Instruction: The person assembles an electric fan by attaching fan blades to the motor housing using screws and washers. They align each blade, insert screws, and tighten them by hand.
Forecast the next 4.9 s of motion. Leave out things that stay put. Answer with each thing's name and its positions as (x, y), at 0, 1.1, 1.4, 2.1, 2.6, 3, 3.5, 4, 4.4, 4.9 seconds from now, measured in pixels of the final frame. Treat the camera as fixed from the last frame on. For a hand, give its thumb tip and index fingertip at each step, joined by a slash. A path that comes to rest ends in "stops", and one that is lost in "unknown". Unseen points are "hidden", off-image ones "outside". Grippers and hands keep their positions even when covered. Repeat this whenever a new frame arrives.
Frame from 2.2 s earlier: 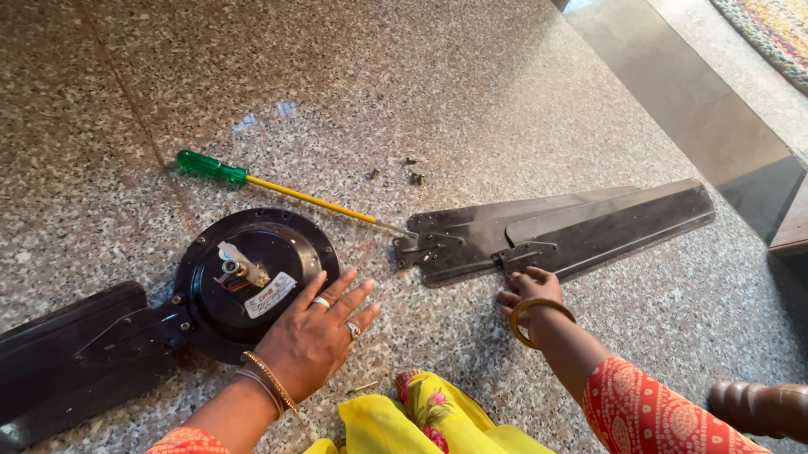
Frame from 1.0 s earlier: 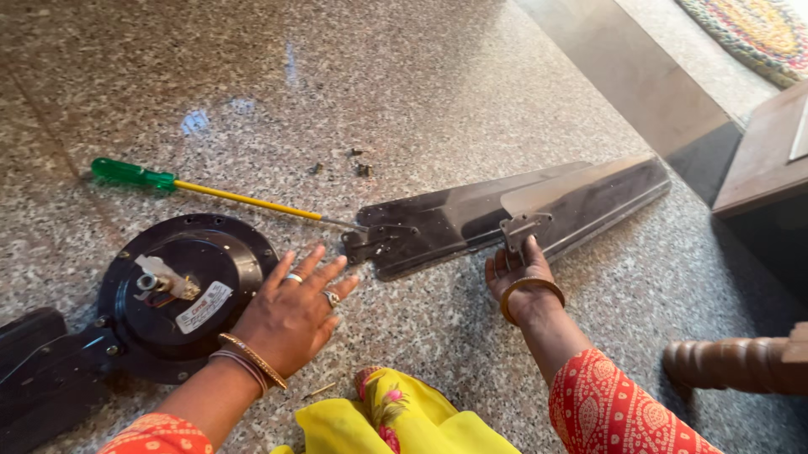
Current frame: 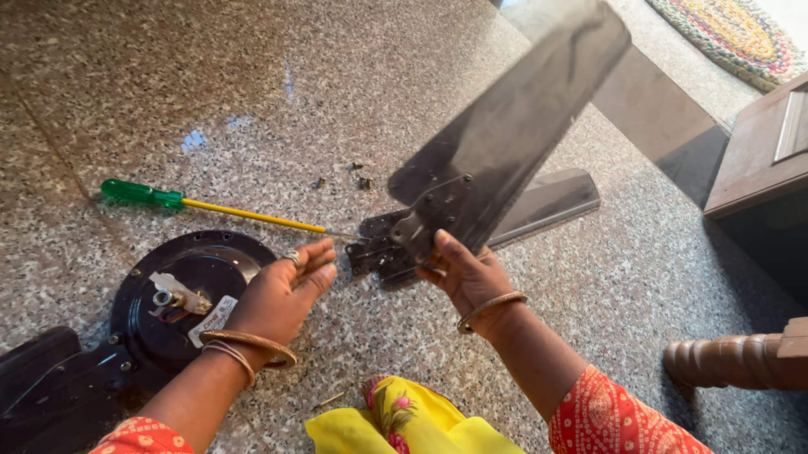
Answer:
dark brown fan blade: (511, 132) (310, 126) (275, 132) (154, 104) (156, 110) (193, 127) (180, 146) (150, 160) (147, 164) (175, 136)
left hand: (332, 270)/(334, 242) (263, 258)/(265, 257) (235, 260)/(238, 257) (105, 224)/(115, 223) (106, 202)/(122, 208) (149, 225)/(160, 233) (145, 237)/(151, 246) (124, 259)/(131, 266) (119, 264)/(123, 273) (134, 220)/(144, 230)
right hand: (445, 236)/(438, 238) (358, 285)/(355, 260) (341, 279)/(338, 245) (237, 249)/(251, 216) (209, 214)/(220, 191) (230, 237)/(238, 219) (226, 239)/(238, 224) (208, 252)/(208, 232) (203, 259)/(213, 244) (221, 228)/(231, 217)

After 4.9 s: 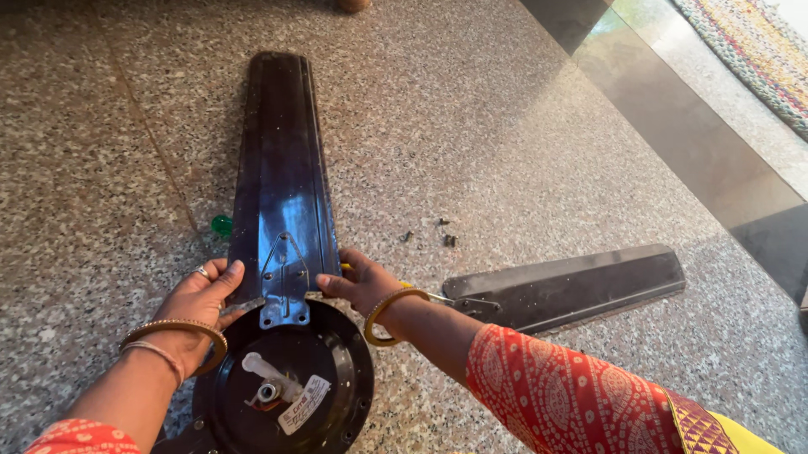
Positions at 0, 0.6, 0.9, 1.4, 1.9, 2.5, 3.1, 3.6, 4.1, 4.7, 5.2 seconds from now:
dark brown fan blade: (283, 183) (288, 173) (288, 170) (288, 168) stops
small dark screw with washer: (449, 240) (449, 240) (449, 240) (449, 240) (449, 240) (449, 240) hidden hidden hidden (445, 257) (415, 257)
left hand: (238, 263)/(244, 272) (260, 273)/(239, 259) (258, 273)/(240, 258) (256, 277)/(237, 253) (254, 276)/(237, 248) (253, 275)/(231, 251) (303, 229)/(287, 186) (391, 258)/(398, 228) (401, 274)/(403, 243) (399, 282)/(402, 260) (402, 266)/(405, 265)
right hand: (319, 278)/(322, 263) (335, 283)/(337, 247) (337, 282)/(339, 249) (334, 283)/(339, 246) (333, 292)/(340, 249) (354, 283)/(350, 246) (443, 240)/(433, 230) (449, 257)/(435, 238) (447, 258)/(439, 247) (445, 262)/(446, 257) (419, 262)/(425, 257)

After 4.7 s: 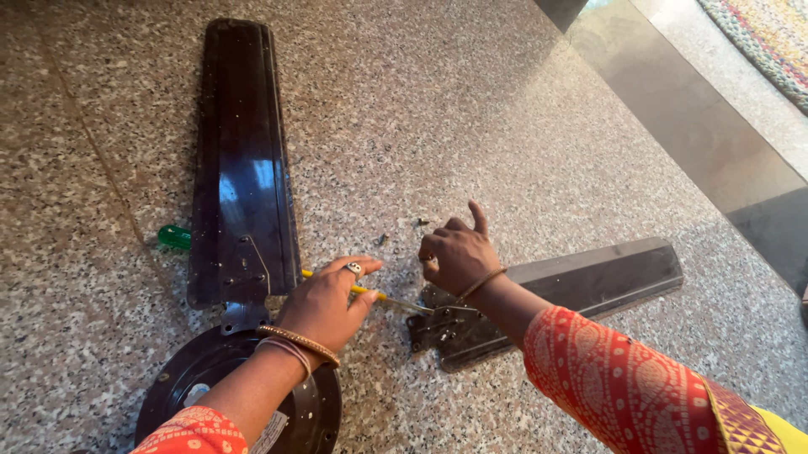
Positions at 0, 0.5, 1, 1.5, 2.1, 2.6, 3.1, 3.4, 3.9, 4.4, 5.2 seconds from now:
small dark screw with washer: (427, 260) (388, 270) (381, 303) (398, 307) (395, 299) (343, 348) (316, 371) (309, 370) (304, 378) (301, 382) (298, 391)
left hand: (371, 295)/(375, 269) (372, 279)/(378, 275) (369, 295)/(368, 296) (332, 301)/(320, 305) (283, 347)/(299, 330) (272, 367)/(287, 352) (279, 379)/(285, 357) (278, 384)/(284, 361) (276, 385)/(287, 360) (284, 385)/(293, 360) (291, 391)/(299, 366)
right hand: (427, 266)/(428, 261) (391, 274)/(399, 268) (383, 310)/(390, 298) (398, 314)/(407, 302) (411, 295)/(404, 282) (365, 331)/(346, 328) (340, 357)/(322, 341) (331, 362)/(317, 342) (324, 377)/(311, 353) (318, 387)/(310, 363) (312, 398)/(308, 377)

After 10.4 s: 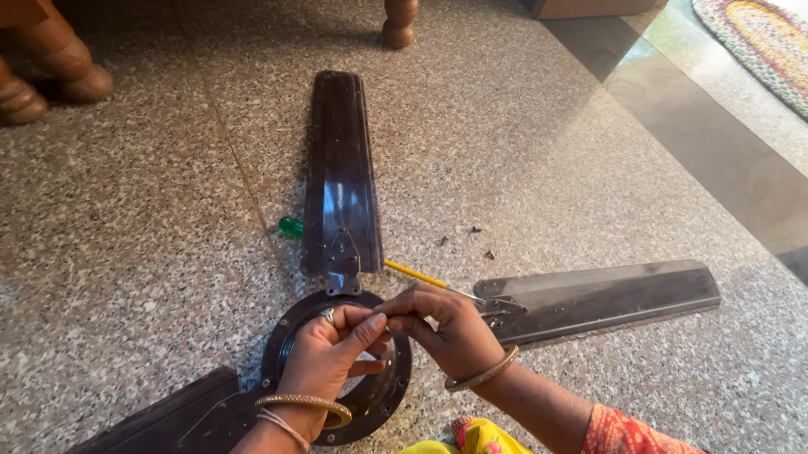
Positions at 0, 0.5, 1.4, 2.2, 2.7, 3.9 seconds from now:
small dark screw with washer: (385, 317) (372, 314) (363, 285) (341, 273) (360, 272) (359, 286)
left hand: (376, 317)/(381, 323) (362, 317)/(370, 309) (338, 280)/(332, 278) (334, 269)/(331, 274) (316, 258)/(293, 238) (315, 274)/(312, 265)
right hand: (391, 325)/(385, 312) (378, 319)/(368, 306) (369, 293)/(361, 282) (347, 283)/(343, 277) (367, 272)/(364, 270) (365, 290)/(363, 284)

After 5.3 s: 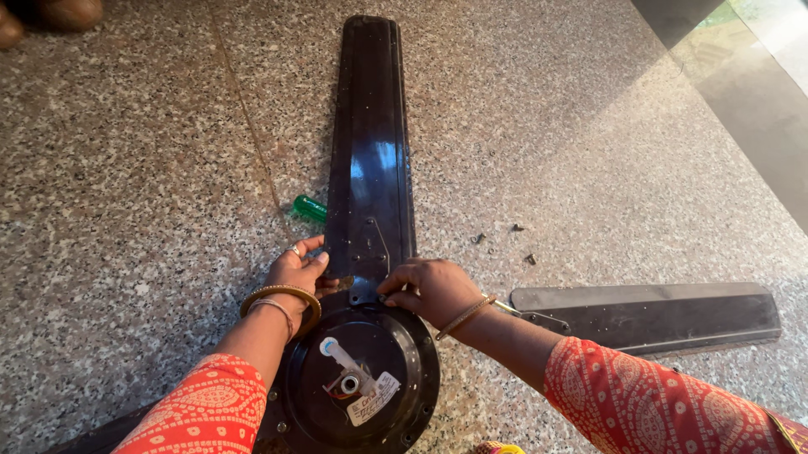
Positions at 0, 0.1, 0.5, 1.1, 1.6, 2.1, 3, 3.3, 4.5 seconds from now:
dark brown fan blade: (371, 154) (372, 155) (371, 157) (369, 159) (366, 160) (363, 161) (362, 185) stops
left hand: (327, 255)/(327, 242) (326, 256)/(326, 242) (330, 255)/(327, 248) (358, 295)/(340, 299) (359, 298)/(314, 254) (359, 309)/(313, 262) (359, 309)/(343, 311) stops
right hand: (387, 302)/(385, 292) (387, 304)/(384, 293) (384, 306)/(380, 297) (385, 310)/(381, 300) stops

